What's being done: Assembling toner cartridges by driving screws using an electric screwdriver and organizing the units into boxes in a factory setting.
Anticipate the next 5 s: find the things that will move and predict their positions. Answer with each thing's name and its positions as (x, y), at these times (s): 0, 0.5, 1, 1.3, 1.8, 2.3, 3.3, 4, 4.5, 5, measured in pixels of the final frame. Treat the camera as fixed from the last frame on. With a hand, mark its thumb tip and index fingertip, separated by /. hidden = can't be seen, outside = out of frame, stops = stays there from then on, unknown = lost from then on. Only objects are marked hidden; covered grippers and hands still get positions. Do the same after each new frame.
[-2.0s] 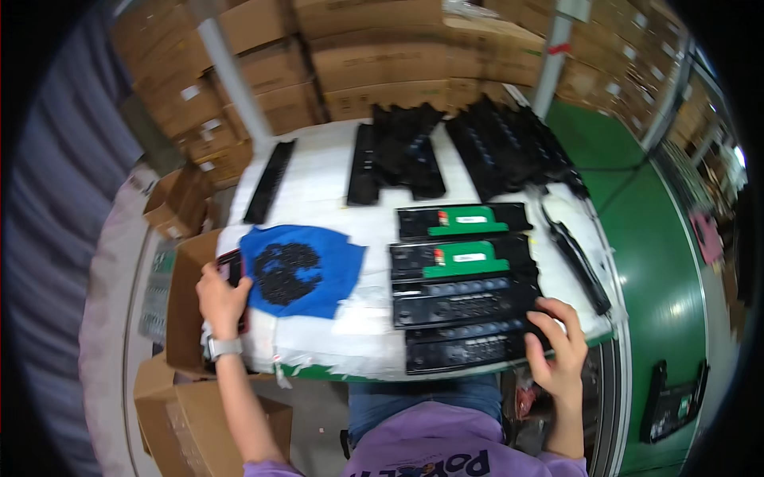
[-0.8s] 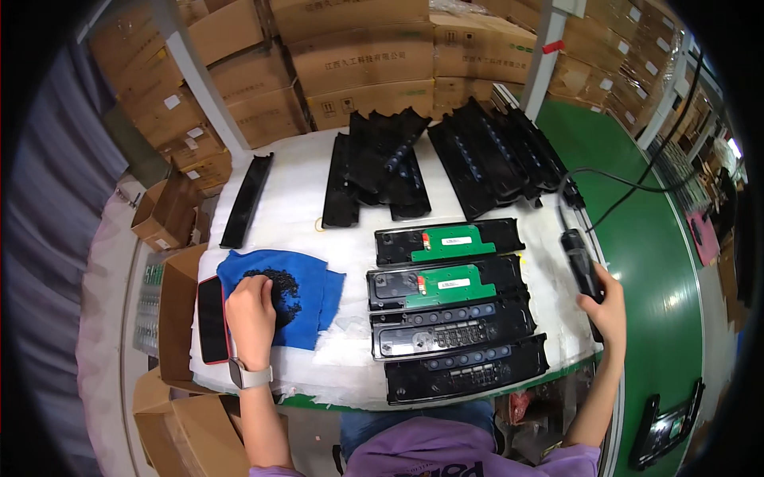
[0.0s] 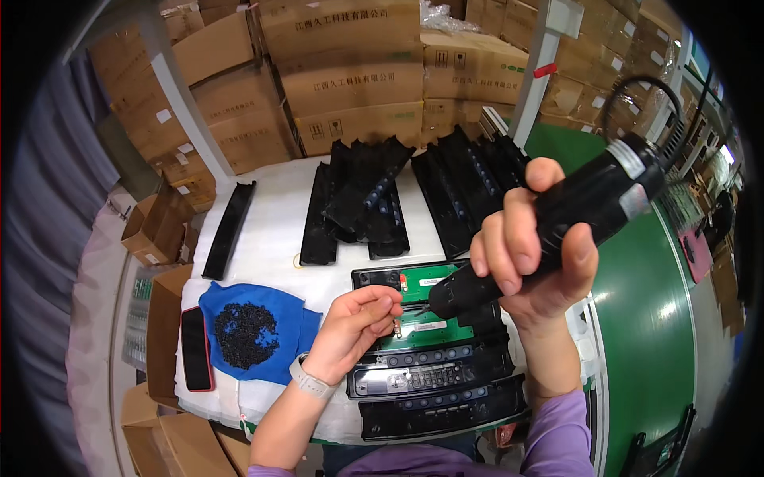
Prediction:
black corded electric screwdriver: (555, 224) (536, 229) (511, 243) (509, 206) (448, 204) (418, 208) (502, 208) (464, 199) (419, 203) (511, 206)
left hand: (387, 296)/(400, 295) (392, 308)/(404, 308) (402, 307)/(413, 305) (392, 303)/(393, 302) (380, 289)/(382, 283) (373, 286)/(381, 283) (380, 299)/(384, 294) (353, 280)/(370, 284) (350, 296)/(355, 286) (374, 296)/(377, 306)
right hand: (598, 234)/(528, 166) (567, 243)/(517, 197) (544, 207)/(513, 181) (499, 192)/(475, 175) (409, 218)/(416, 196) (379, 235)/(392, 222) (486, 184)/(476, 191) (425, 212)/(434, 205) (396, 226)/(410, 215) (489, 196)/(479, 202)

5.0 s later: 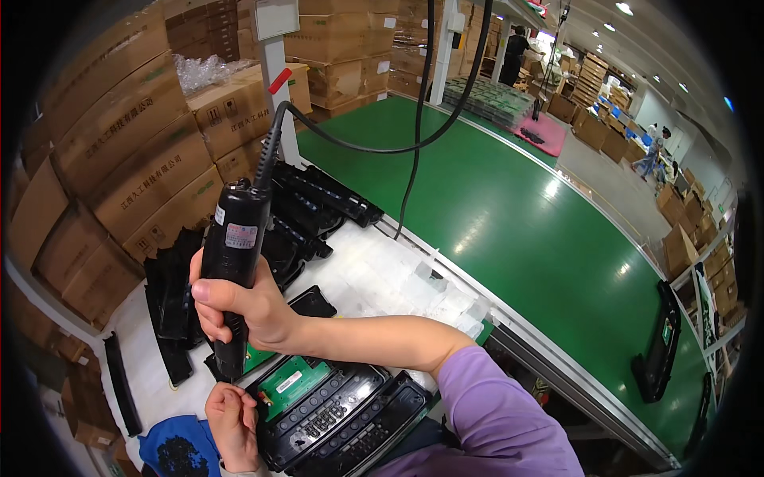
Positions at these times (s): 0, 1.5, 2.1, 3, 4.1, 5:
black corded electric screwdriver: (234, 268) (218, 308) (231, 278) (233, 292) (234, 333) (244, 287)
left hand: (228, 386)/(238, 392) (214, 380)/(226, 379) (243, 384)/(249, 386) (246, 386)/(258, 389) (218, 378)/(225, 377) (251, 386)/(252, 386)
right hand: (195, 284)/(201, 288) (203, 349)/(211, 339) (213, 287)/(204, 281) (222, 286)/(208, 289) (224, 378)/(221, 359) (238, 273)/(219, 274)

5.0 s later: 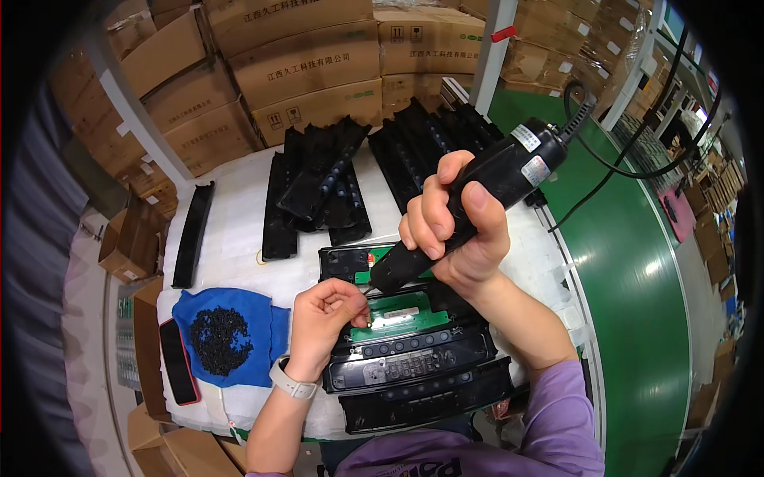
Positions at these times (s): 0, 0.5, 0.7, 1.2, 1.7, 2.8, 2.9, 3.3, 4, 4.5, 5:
black corded electric screwdriver: (475, 200) (482, 192) (472, 199) (447, 202) (498, 215) (489, 183) (478, 177) (468, 183) (450, 190) (509, 221) (507, 231)
left hand: (363, 297)/(363, 297) (344, 280)/(364, 281) (334, 279)/(345, 273) (337, 280)/(349, 288) (375, 304)/(376, 308) (255, 304)/(242, 300) (223, 329)/(209, 327) (203, 330)/(199, 331) (349, 282)/(354, 285) (365, 301)/(376, 300) (371, 310)/(379, 302)
right hand: (483, 183)/(447, 173) (455, 196)/(441, 185) (431, 216)/(435, 199) (408, 218)/(424, 216) (467, 224)/(451, 204) (453, 183)/(451, 173) (439, 187)/(442, 176) (430, 189)/(436, 183) (409, 208)/(421, 197) (535, 193)/(493, 173) (513, 223)/(488, 191)

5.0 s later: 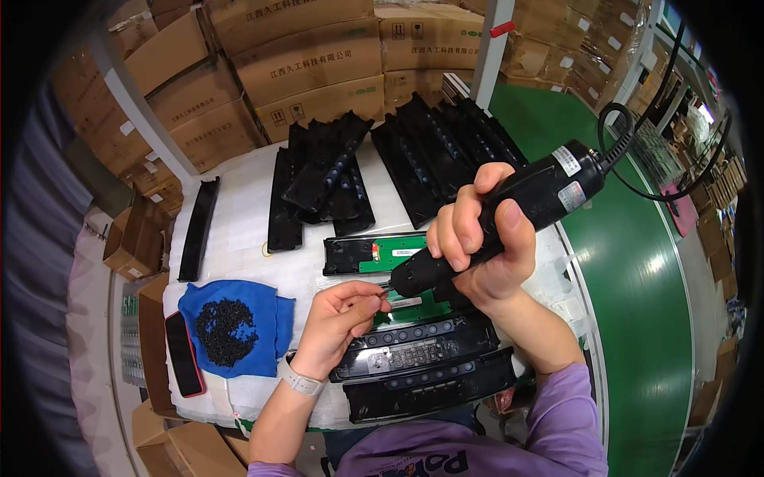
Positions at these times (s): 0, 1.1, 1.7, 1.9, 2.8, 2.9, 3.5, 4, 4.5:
black corded electric screwdriver: (504, 215) (497, 208) (463, 209) (463, 207) (517, 204) (515, 210) (481, 212) (447, 214) (405, 233)
left hand: (374, 298)/(382, 291) (386, 309)/(390, 302) (337, 276)/(341, 276) (327, 269)/(330, 271) (375, 295)/(382, 294) (384, 302)/(390, 299) (370, 292)/(373, 290) (308, 274)/(313, 266) (317, 266)/(333, 264)
right hand: (510, 206)/(485, 177) (486, 189)/(463, 180) (416, 239)/(425, 212) (411, 238)/(422, 214) (536, 188)/(491, 176) (538, 193)/(491, 179) (493, 177)/(459, 180) (402, 239)/(405, 222) (361, 273)/(375, 256)

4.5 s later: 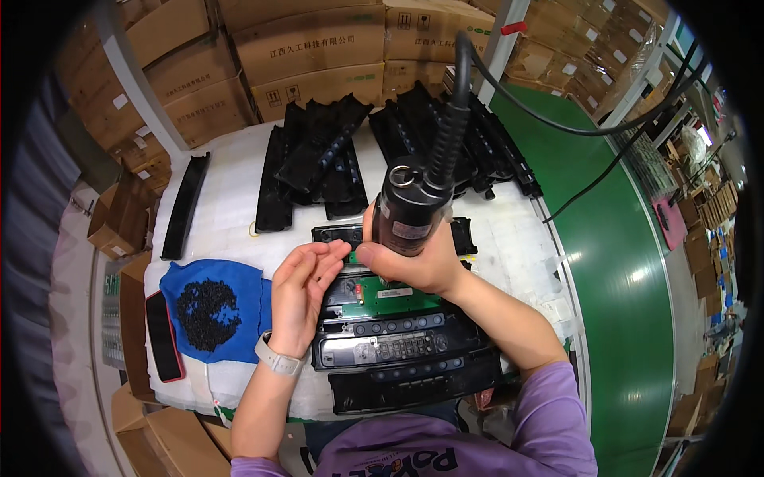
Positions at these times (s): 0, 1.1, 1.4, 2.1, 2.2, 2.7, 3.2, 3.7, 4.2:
black corded electric screwdriver: (407, 217) (504, 204) (514, 200) (514, 208) (513, 207) (496, 201) (385, 196) (353, 210) (378, 204)
left hand: (309, 248)/(325, 247) (368, 287)/(374, 288) (350, 281)/(361, 296) (372, 294)/(375, 282) (372, 294)/(375, 282) (365, 286)/(372, 276) (291, 247)/(306, 240) (288, 246)/(300, 252) (307, 249)/(319, 245)
right hand: (358, 256)/(373, 239) (535, 196)/(481, 180) (544, 190)/(492, 175) (537, 200)/(487, 183) (535, 204)/(485, 185) (508, 185)/(468, 173) (333, 223)/(341, 200) (309, 248)/(320, 227) (332, 240)/(338, 218)

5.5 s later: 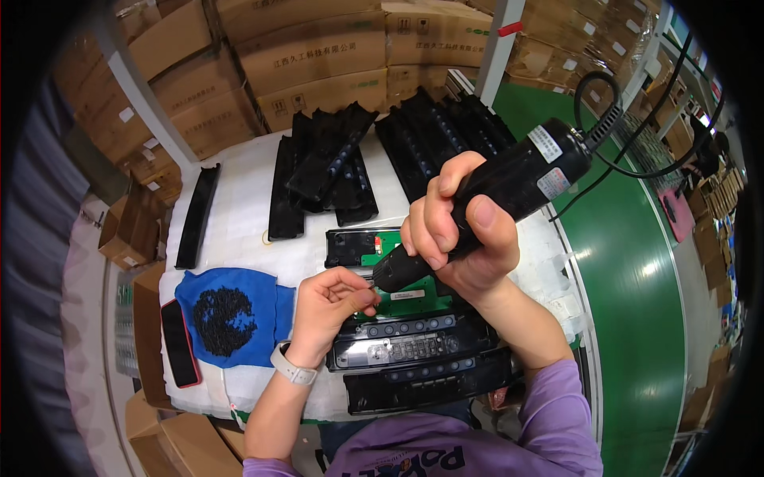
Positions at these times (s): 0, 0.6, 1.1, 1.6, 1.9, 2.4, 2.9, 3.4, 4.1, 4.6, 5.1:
black corded electric screwdriver: (489, 199) (410, 213) (389, 227) (466, 228) (463, 251) (471, 252) (488, 244) (558, 207) (526, 206) (515, 191) (509, 189)
left hand: (369, 291)/(367, 287) (376, 306)/(367, 294) (374, 306)/(365, 304) (263, 291)/(257, 292) (224, 313)/(217, 314) (214, 302)/(214, 303) (218, 286)/(226, 287) (359, 257)/(368, 264) (374, 271)/(388, 287) (359, 260)/(376, 287) (342, 262)/(352, 276)
right hand: (489, 201)/(445, 188) (363, 247)/(370, 230) (344, 277)/(354, 259) (425, 281)/(409, 225) (398, 303)/(395, 252) (403, 302)/(404, 255) (412, 292)/(419, 241) (536, 239)/(497, 187) (505, 237)/(471, 187) (497, 193)/(469, 170) (465, 196)/(471, 187)

